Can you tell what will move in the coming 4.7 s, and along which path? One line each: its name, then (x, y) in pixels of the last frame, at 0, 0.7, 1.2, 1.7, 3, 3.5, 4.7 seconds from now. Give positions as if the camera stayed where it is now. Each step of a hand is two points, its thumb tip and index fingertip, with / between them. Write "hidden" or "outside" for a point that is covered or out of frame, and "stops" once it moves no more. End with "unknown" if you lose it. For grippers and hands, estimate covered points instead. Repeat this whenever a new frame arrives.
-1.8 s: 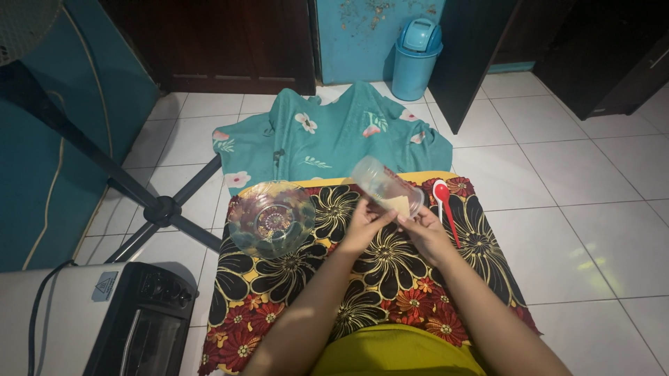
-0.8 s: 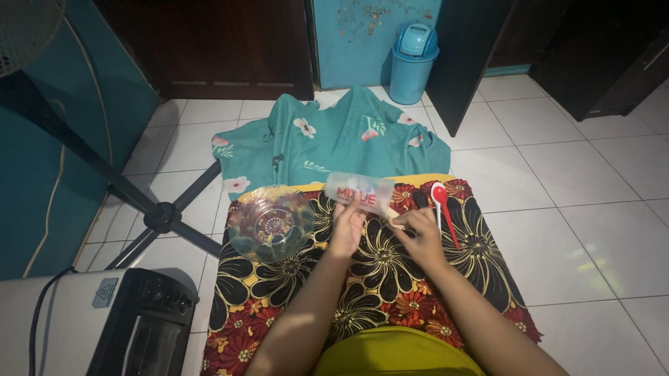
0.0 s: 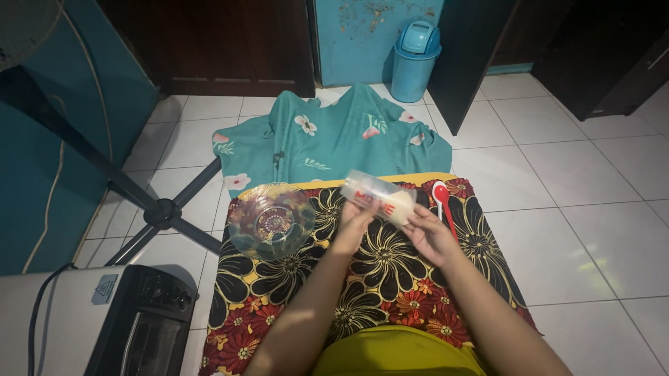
clear plastic Mixue cup: (377, 197) (380, 198) (380, 204) (397, 197) (371, 199) (368, 192) (379, 202)
small beige wiping cloth: (400, 207) hidden hidden hidden (390, 219) (390, 218) hidden
left hand: (378, 202)/(374, 189) (379, 199)/(375, 191) (378, 204)/(381, 199) (392, 218)/(387, 197) (380, 208)/(371, 193) (376, 204)/(359, 184) (388, 216)/(374, 190)
right hand: (410, 216)/(401, 201) (395, 230)/(389, 220) (401, 229)/(395, 216) (406, 223)/(403, 214) (395, 232)/(391, 223) (401, 228)/(396, 219) (399, 226)/(395, 219)

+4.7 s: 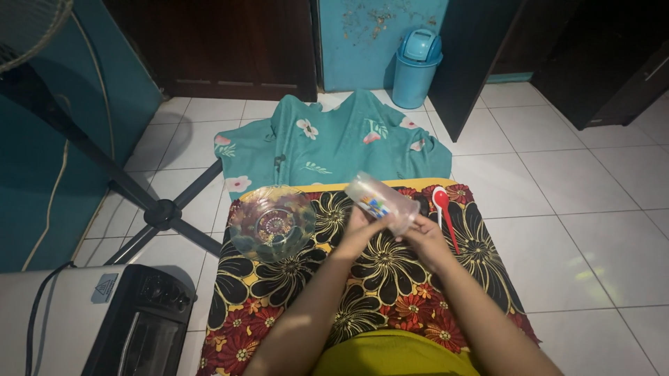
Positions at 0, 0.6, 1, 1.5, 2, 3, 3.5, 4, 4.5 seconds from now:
small beige wiping cloth: hidden hidden (392, 221) (405, 216) (406, 215) (400, 221) (405, 216) stops
right hand: (400, 228)/(397, 221) (402, 226)/(403, 217) (402, 228)/(398, 222) (418, 219)/(406, 208) (421, 219)/(408, 209) (410, 227)/(407, 223) (405, 229)/(401, 221) (399, 235)/(394, 224) (413, 221)/(404, 208)

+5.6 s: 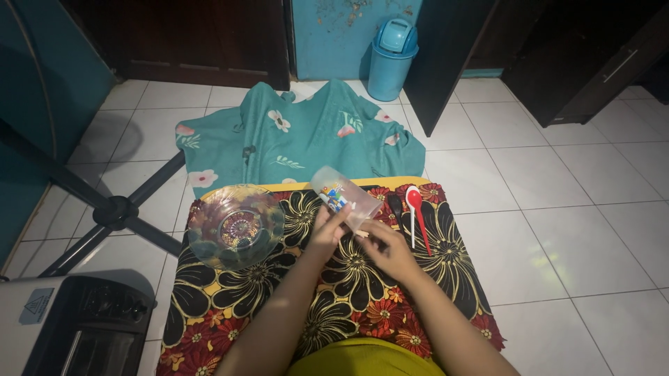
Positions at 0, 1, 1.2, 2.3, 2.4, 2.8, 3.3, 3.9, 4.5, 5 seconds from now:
clear plastic Mixue cup: (345, 198) (347, 194) (344, 194) (360, 203) (360, 201) (345, 192) (348, 194) (357, 199) stops
small beige wiping cloth: (361, 230) (364, 219) (359, 224) (378, 219) (378, 218) (376, 212) hidden hidden (372, 224) (374, 218)
left hand: (345, 207)/(344, 194) (356, 213)/(342, 191) (352, 211)/(341, 193) (368, 225)/(356, 191) (367, 225)/(356, 191) (356, 213)/(342, 189) (358, 212)/(340, 190) (365, 216)/(349, 192) stops
right hand: (360, 241)/(356, 226) (367, 232)/(363, 225) (364, 237)/(362, 227) (385, 221)/(378, 206) (386, 221)/(378, 205) (387, 219)/(378, 205) (365, 239)/(359, 227) (378, 228)/(377, 218) (371, 233)/(367, 223) (385, 223)/(376, 206)

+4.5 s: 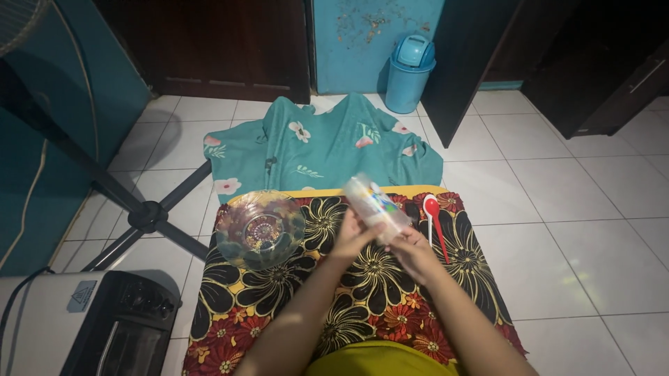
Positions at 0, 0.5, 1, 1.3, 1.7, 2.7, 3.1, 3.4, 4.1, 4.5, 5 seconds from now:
clear plastic Mixue cup: (376, 208) (376, 207) (362, 198) (367, 194) (384, 207) (404, 224) (384, 202) (385, 197) (402, 213) (404, 209) (378, 208)
small beige wiping cloth: (389, 231) (392, 225) (414, 209) (393, 208) (401, 200) (436, 211) (398, 213) (401, 213) (419, 203) (423, 210) (400, 214)
left hand: (384, 226)/(369, 200) (384, 227)/(371, 199) (371, 215)/(357, 196) (370, 213)/(354, 197) (371, 212)/(378, 208) (390, 229)/(389, 227) (373, 214)/(372, 206) (383, 228)/(370, 196) (398, 249)/(388, 201) (392, 235)/(383, 206) (380, 219)/(378, 209)
right hand: (388, 240)/(384, 231) (402, 230)/(393, 213) (418, 221)/(419, 212) (398, 228)/(393, 212) (407, 229)/(402, 205) (430, 215)/(431, 204) (400, 230)/(398, 204) (402, 227)/(402, 202) (409, 221)/(409, 200) (416, 221)/(425, 198) (404, 224)/(402, 206)

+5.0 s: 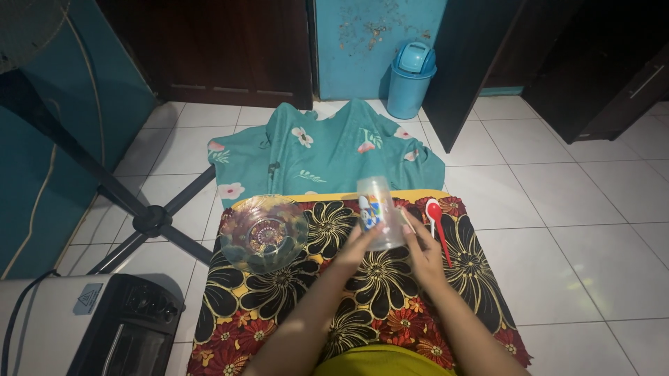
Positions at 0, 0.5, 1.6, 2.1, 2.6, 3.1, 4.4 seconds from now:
clear plastic Mixue cup: (379, 213) (373, 201) (370, 205) (359, 201) (368, 207) stops
small beige wiping cloth: (401, 219) (402, 225) (391, 232) (402, 229) (395, 228) (399, 227) (390, 234)
left hand: (382, 225)/(379, 215) (352, 209)/(370, 205) (360, 215)/(373, 207) (356, 212)/(351, 204) (378, 224)/(370, 210) (378, 224)/(370, 207) (369, 217)/(356, 205)
right hand: (406, 229)/(404, 211) (391, 240)/(396, 216) (400, 241)/(392, 231) (410, 235)/(406, 225) (401, 232)/(392, 227) (402, 232)/(396, 225) (393, 248)/(385, 236)

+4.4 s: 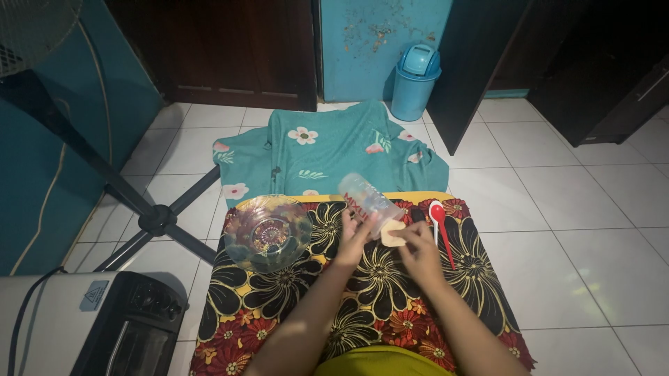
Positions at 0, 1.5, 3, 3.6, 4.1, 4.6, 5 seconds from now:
clear plastic Mixue cup: (370, 205) (374, 206) (379, 210) (371, 209) (374, 213) (378, 218) (370, 211)
left hand: (372, 216)/(359, 203) (384, 227)/(364, 200) (387, 230)/(378, 210) (379, 225)/(363, 205) (386, 228)/(370, 207) (390, 229)/(378, 208) (379, 221)/(368, 203)
right hand: (395, 247)/(388, 235) (404, 233)/(398, 222) (403, 234)/(398, 226) (390, 247)/(389, 240) (390, 247)/(389, 236) (400, 244)/(397, 233) (397, 246)/(393, 234)

